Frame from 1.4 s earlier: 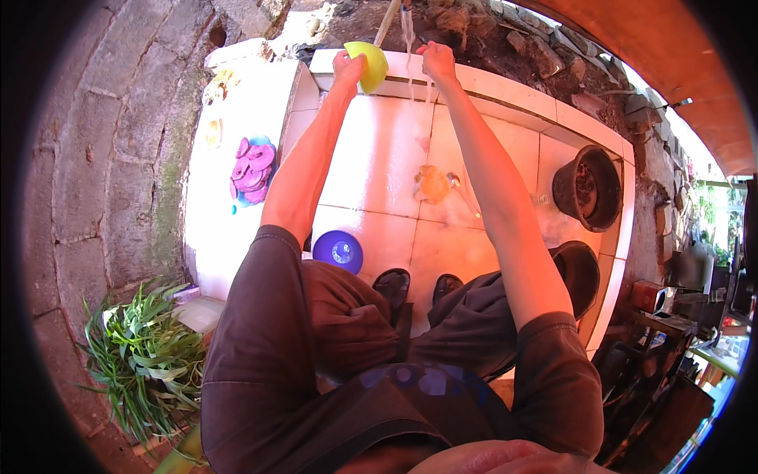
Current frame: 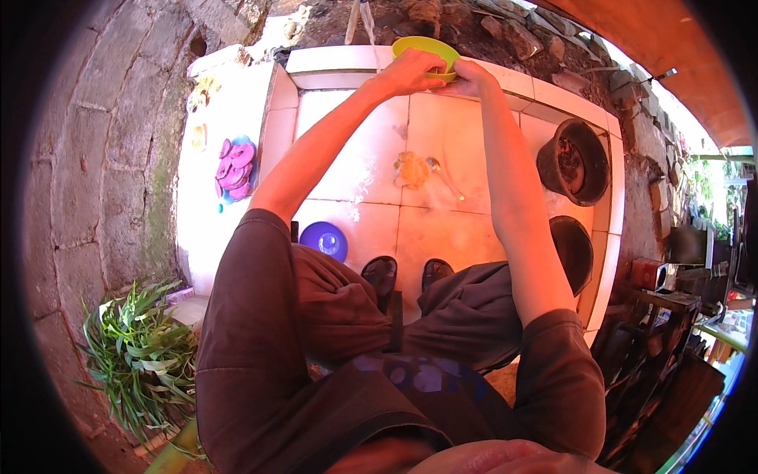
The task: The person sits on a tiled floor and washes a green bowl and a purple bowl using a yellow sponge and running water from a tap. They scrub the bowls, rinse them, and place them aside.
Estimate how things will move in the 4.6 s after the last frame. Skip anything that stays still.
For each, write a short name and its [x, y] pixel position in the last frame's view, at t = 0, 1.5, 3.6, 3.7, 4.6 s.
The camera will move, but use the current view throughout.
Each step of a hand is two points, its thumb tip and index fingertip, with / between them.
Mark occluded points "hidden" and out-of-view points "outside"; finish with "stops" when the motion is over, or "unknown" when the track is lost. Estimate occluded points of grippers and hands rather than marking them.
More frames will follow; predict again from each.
green plastic bowl: [426, 58] [457, 114] [436, 201] stops
yellow sponge: [412, 169] [412, 169] [376, 35] [376, 36] [374, 27]
left hand: [443, 76]/[435, 72] [391, 20]/outside [362, 21]/[377, 17] [362, 23]/[377, 18] [361, 20]/[364, 21]
right hand: [444, 67]/[433, 64] [477, 96]/[480, 105] [390, 23]/[386, 24] [390, 24]/[386, 24] [384, 21]/[375, 18]

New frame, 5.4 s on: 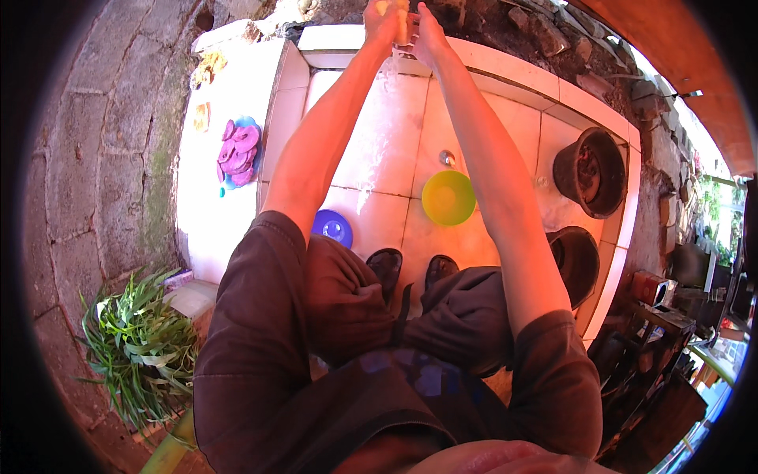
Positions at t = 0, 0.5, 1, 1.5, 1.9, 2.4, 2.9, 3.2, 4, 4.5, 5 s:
yellow sponge: [399, 24] [401, 27] [396, 15] [399, 16] [401, 18] [402, 21] [403, 14] [405, 19] [405, 15] [401, 36] [357, 45]
left hand: [401, 3]/[404, 9] outside/[405, 10] outside/[405, 11] outside/[408, 12] outside/[400, 2] [374, 4]/[399, 6] [359, 0]/[388, 0] [351, 4]/[377, 7] [355, 8]/[399, 7] [395, 9]/[419, 13] [354, 30]/[366, 33]
right hand: [419, 3]/[396, 13] [416, 6]/[395, 17] [433, 3]/[400, 21] [427, 4]/[397, 20] outside/[392, 8] [406, 9]/[405, 3] [385, 10]/[402, 3] [393, 18]/[394, 13] [382, 13]/[387, 15] outside/[400, 5] [385, 11]/[386, 10]

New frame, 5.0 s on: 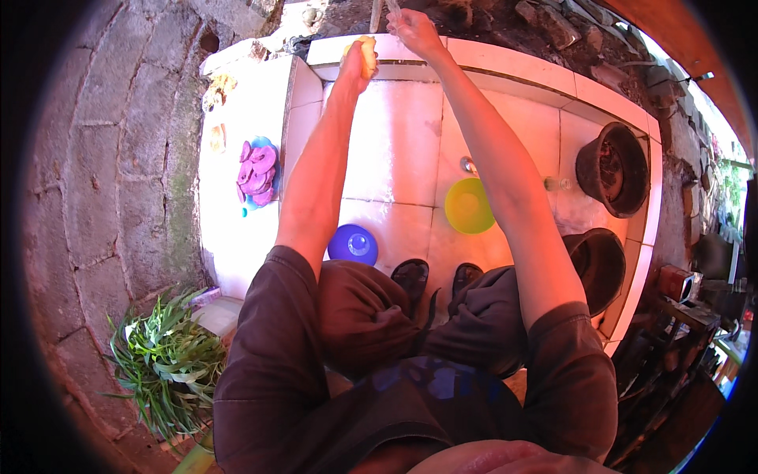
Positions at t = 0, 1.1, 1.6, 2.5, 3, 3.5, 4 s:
yellow sponge: [366, 56] [410, 26] [408, 34] [393, 26] [383, 21] [404, 22] [398, 26]
left hand: [361, 40]/[374, 43] [394, 6]/[412, 19] [388, 12]/[403, 21] [407, 23]/[398, 1] [372, 21]/[366, 7] [351, 23]/[359, 20] [377, 20]/[399, 22]
right hand: [389, 18]/[391, 17] [446, 24]/[421, 41] [428, 10]/[408, 20] outside/[390, 8] [376, 7]/[372, 13] [393, 16]/[390, 27] [399, 7]/[388, 19]

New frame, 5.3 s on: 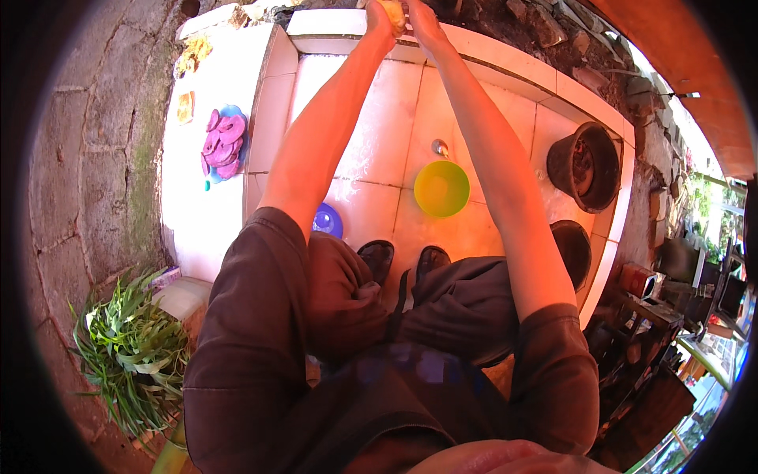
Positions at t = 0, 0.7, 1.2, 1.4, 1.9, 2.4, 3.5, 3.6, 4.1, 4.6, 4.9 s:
yellow sponge: [392, 13] [400, 15] [396, 20] [393, 19] [392, 16] [391, 18] [399, 9] [399, 8] [399, 9] [412, 23] [406, 23]
left hand: outside/[401, 1] [386, 2]/[400, 9] [371, 31]/[380, 35] [374, 38]/[379, 43] [366, 39]/[374, 44] [373, 4]/[393, 15] outside/[398, 3] outside/[393, 3] outside/[395, 3] [399, 5]/[410, 12] [406, 3]/[420, 15]
right hand: outside/[391, 0] [388, 7]/outside [383, 7]/[387, 6] [379, 9]/[379, 8] [371, 5]/[379, 9] [404, 2]/[389, 2] [435, 34]/[433, 33] [435, 34]/[433, 34] [433, 32]/[434, 37] [404, 26]/[419, 6] [393, 32]/outside

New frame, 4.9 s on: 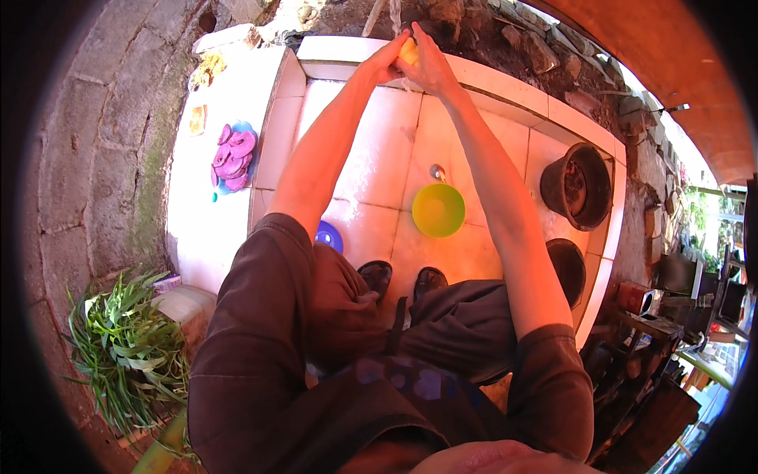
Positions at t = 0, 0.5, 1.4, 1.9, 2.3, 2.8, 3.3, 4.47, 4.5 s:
yellow sponge: [407, 52] [402, 39] [420, 45] [440, 31] [401, 41] [393, 35] [395, 42] [396, 47] [396, 49]
left hand: [408, 33]/[420, 45] [384, 45]/[394, 55] [372, 24]/[376, 37] [390, 41]/[394, 45] [396, 15]/[414, 27] [393, 24]/[397, 30] [398, 25]/[401, 26] [388, 33]/[397, 41] [390, 35]/[398, 42]
right hand: [395, 60]/[412, 26] [408, 27]/[407, 27] [411, 38]/[411, 37] [422, 17]/[423, 38] [408, 25]/[409, 19] [427, 58]/[430, 58] [444, 82]/[446, 82] [447, 88]/[450, 90] [448, 88]/[450, 90]

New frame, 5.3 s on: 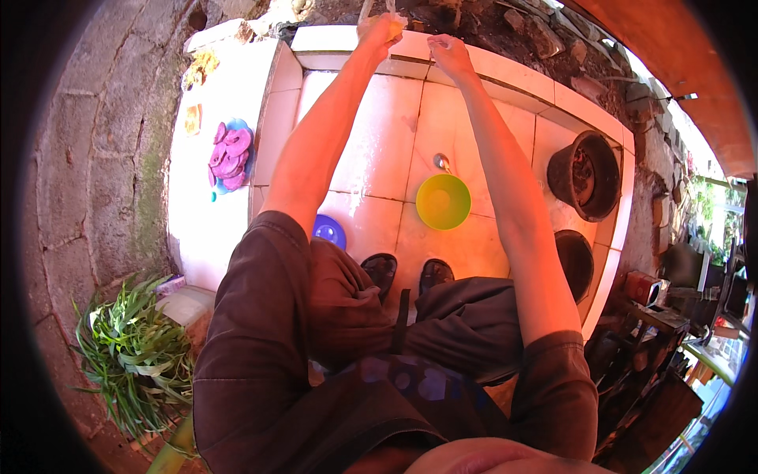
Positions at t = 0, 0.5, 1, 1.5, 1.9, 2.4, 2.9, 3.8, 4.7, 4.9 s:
yellow sponge: [397, 23] [396, 34] [381, 46] [368, 58] [325, 83] [339, 69] [404, 34] hidden [373, 34] [377, 36]
left hand: [389, 14]/[390, 19] [404, 21]/[398, 27] [396, 12]/[399, 27] [373, 40]/[371, 50] [338, 69]/[330, 78] [354, 63]/[347, 65] [410, 19]/[405, 23] [374, 11]/[389, 23] [346, 10]/[382, 13] [337, 32]/[351, 40]
right hand: [428, 41]/[428, 40] [423, 37]/[419, 40] [428, 38]/[423, 41] [415, 30]/[415, 26] [368, 23]/[371, 18] [384, 52]/[390, 51] [488, 89]/[491, 91] [523, 109]/[529, 113] [362, 34]/[364, 26] [371, 21]/[370, 25]

